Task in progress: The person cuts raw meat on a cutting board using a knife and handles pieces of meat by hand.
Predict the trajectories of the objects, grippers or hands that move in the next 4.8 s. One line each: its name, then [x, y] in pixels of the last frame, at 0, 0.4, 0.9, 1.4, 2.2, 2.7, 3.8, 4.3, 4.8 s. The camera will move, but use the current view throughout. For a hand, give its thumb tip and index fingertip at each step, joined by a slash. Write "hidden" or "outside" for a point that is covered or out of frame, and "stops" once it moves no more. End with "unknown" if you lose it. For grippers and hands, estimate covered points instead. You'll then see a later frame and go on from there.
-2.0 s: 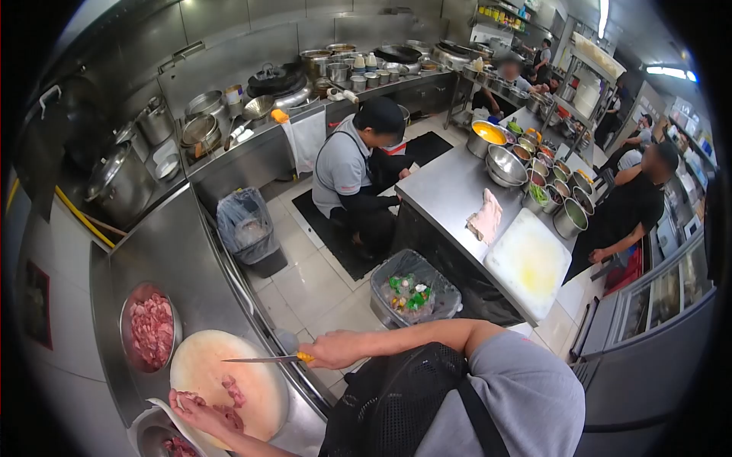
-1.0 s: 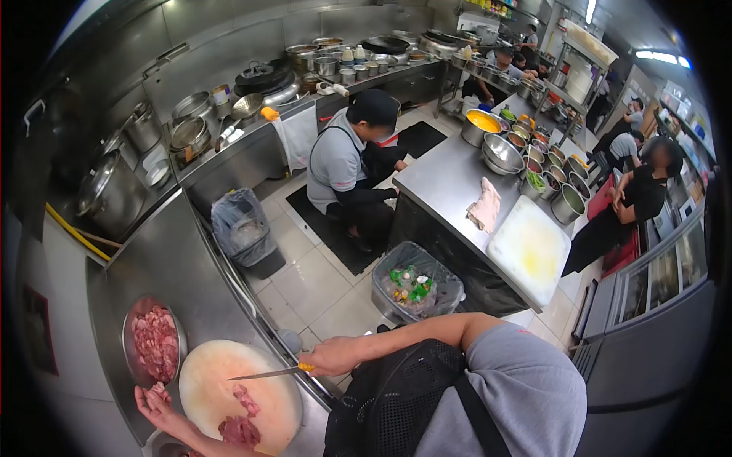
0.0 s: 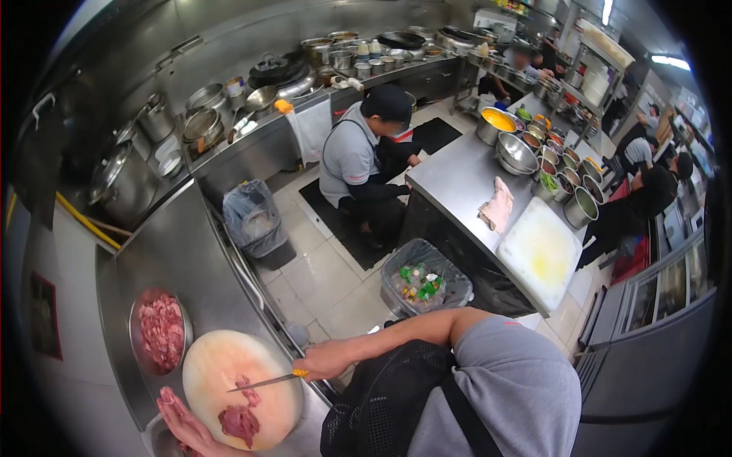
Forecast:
knife with yellow handle: [278, 379] [281, 375] [289, 350] [287, 359] [297, 351] [304, 349] [286, 373] [278, 365] [281, 367]
handful of cut raw meat: [169, 398] [155, 406] [128, 349] hidden hidden hidden hidden hidden hidden
strip of raw meat: [247, 390] [247, 390] [247, 390] [241, 379] [240, 379] [241, 373] [252, 377] stops
left hand: [163, 405]/[160, 394] [143, 418]/[144, 404] [112, 352]/[119, 345] [242, 378]/[236, 381] [242, 391]/[232, 389] [232, 379]/[240, 381] [252, 386]/[254, 391] stops
right hand: [310, 381]/[304, 369] [307, 378]/[300, 367] [320, 359]/[314, 347] [315, 363]/[308, 351] [327, 360]/[321, 346] [336, 359]/[331, 346] [314, 371]/[306, 363] [303, 359]/[299, 350] [310, 359]/[302, 352]

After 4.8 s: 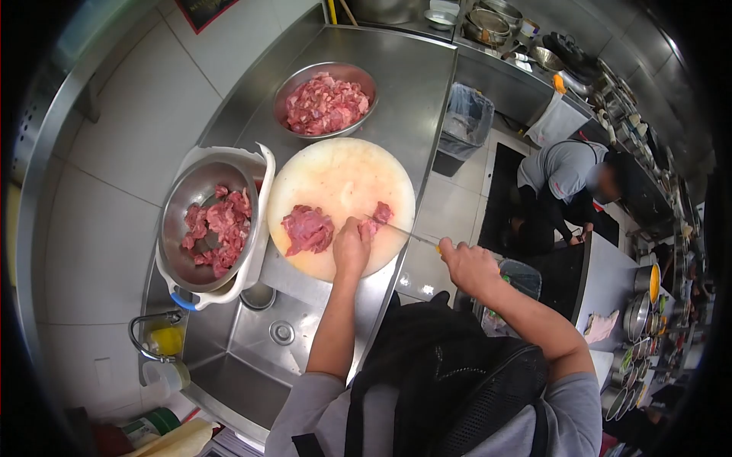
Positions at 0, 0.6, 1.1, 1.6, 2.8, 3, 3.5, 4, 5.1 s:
knife with yellow handle: [419, 238] [428, 213] [407, 211] [438, 222] [416, 240] [414, 246] [415, 254] [410, 249] [422, 252]
strip of raw meat: [375, 221] [356, 236] [317, 226] [297, 128] hidden hidden hidden hidden hidden
small dark red meat offcut: hidden [393, 199] [393, 199] [393, 199] [377, 215] [375, 217] stops
left hand: [366, 224]/[359, 227] [352, 234]/[346, 238] [316, 228]/[315, 220] [293, 130]/[290, 123] [365, 220]/[361, 219] [369, 223]/[367, 220] [368, 224]/[368, 220] [365, 227]/[365, 224] [360, 230]/[354, 226]
right hand: [449, 260]/[450, 249] [452, 234]/[457, 224] [427, 239]/[436, 229] [454, 253]/[461, 242] [432, 266]/[440, 258] [430, 272]/[439, 266] [432, 278]/[443, 271] [428, 271]/[437, 264] [448, 276]/[457, 267]

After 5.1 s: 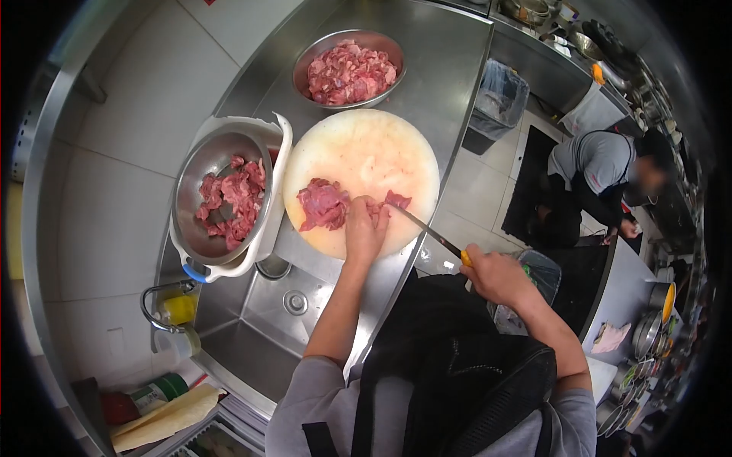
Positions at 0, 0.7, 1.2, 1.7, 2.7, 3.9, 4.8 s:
knife with yellow handle: [441, 240] [437, 228] [493, 185] [473, 164] [429, 165] [476, 172] [456, 186]
small dark red meat offcut: [392, 202] [398, 200] [398, 189] [311, 196] hidden hidden hidden
small fatty piece of raw meat: hidden hidden hidden hidden [235, 164] [388, 175] [398, 185]
left hand: [378, 209]/[372, 205] [303, 96]/[297, 100] [403, 195]/[405, 187] [347, 188]/[333, 176] [243, 159]/[237, 159] [387, 178]/[385, 172] [396, 177]/[382, 175]
right hand: [466, 269]/[477, 260] [456, 260]/[467, 251] [505, 215]/[509, 209] [497, 186]/[499, 181] [453, 192]/[456, 181] [499, 201]/[501, 194] [481, 212]/[481, 201]

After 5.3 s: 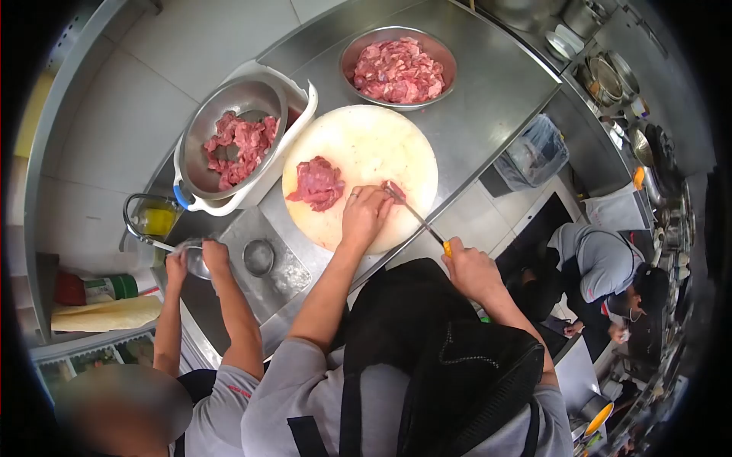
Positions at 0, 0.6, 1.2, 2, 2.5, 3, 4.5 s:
knife with yellow handle: [429, 228] [439, 226] [431, 210] [435, 225] [440, 207] [467, 213] [422, 223]
small fatty piece of raw meat: [392, 192] [404, 185] [403, 180] [403, 182] [404, 183] [404, 181] [381, 194]
left hand: [390, 202]/[387, 198] [407, 191]/[405, 184] [401, 190]/[402, 187] [401, 188]/[398, 184] [396, 191]/[394, 184] [406, 176]/[403, 178] [376, 199]/[369, 202]
right hand: [444, 259]/[456, 250] [450, 256]/[462, 249] [444, 240]/[457, 235] [447, 255]/[459, 250] [451, 236]/[462, 230] [473, 243]/[483, 241] [451, 248]/[453, 241]

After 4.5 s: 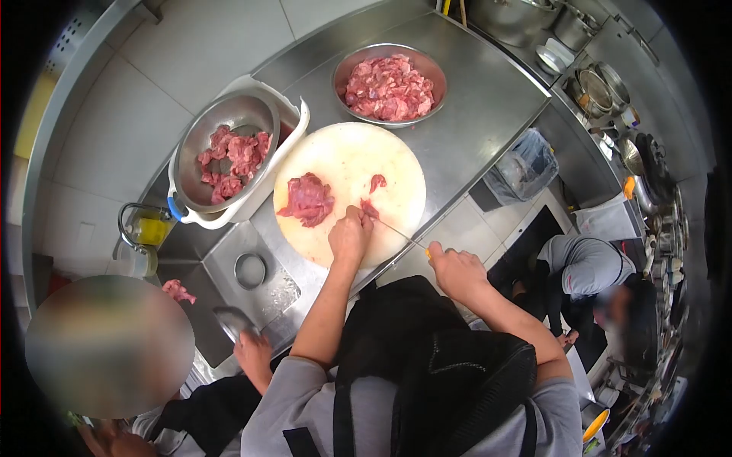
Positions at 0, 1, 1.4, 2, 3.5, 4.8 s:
knife with yellow handle: [409, 239] [421, 226] [447, 234] [436, 227] [424, 338] [385, 272]
small fatty piece of raw meat: [369, 210] [375, 193] [375, 193] [333, 201] hidden hidden
left hand: [365, 215]/[358, 218] [326, 83]/[328, 85] [377, 71]/[375, 67] [362, 221]/[370, 214] [336, 211]/[333, 178] [230, 162]/[227, 157]
right hand: [438, 263]/[440, 256] [437, 259]/[446, 249] [451, 267]/[461, 261] [435, 263]/[446, 259] [413, 364]/[427, 355] [388, 308]/[401, 293]

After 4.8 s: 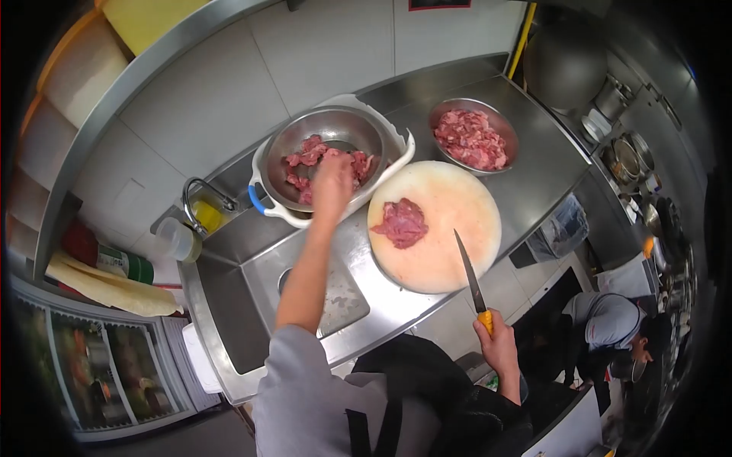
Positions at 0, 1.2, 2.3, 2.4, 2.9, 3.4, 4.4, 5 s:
knife with yellow handle: [476, 292] [506, 287] [509, 300] [508, 298] [501, 293] [498, 292] [479, 299] [483, 295]
pink chunk of raw meat: [339, 158] [464, 235] [449, 242] [450, 242] [451, 243] [455, 244] [459, 257] [462, 258]
left hand: [351, 167]/[347, 162] [463, 225]/[455, 222] [450, 236]/[441, 233] [449, 236]/[440, 234] [451, 244]/[445, 241] [457, 236]/[455, 239] [454, 254]/[448, 254] [449, 258]/[442, 256]
right hand: [476, 324]/[485, 312] [505, 319]/[512, 311] [508, 328]/[515, 321] [507, 327]/[514, 320] [501, 322]/[508, 314] [496, 321]/[503, 314] [483, 327]/[493, 325] [491, 324]/[498, 321]

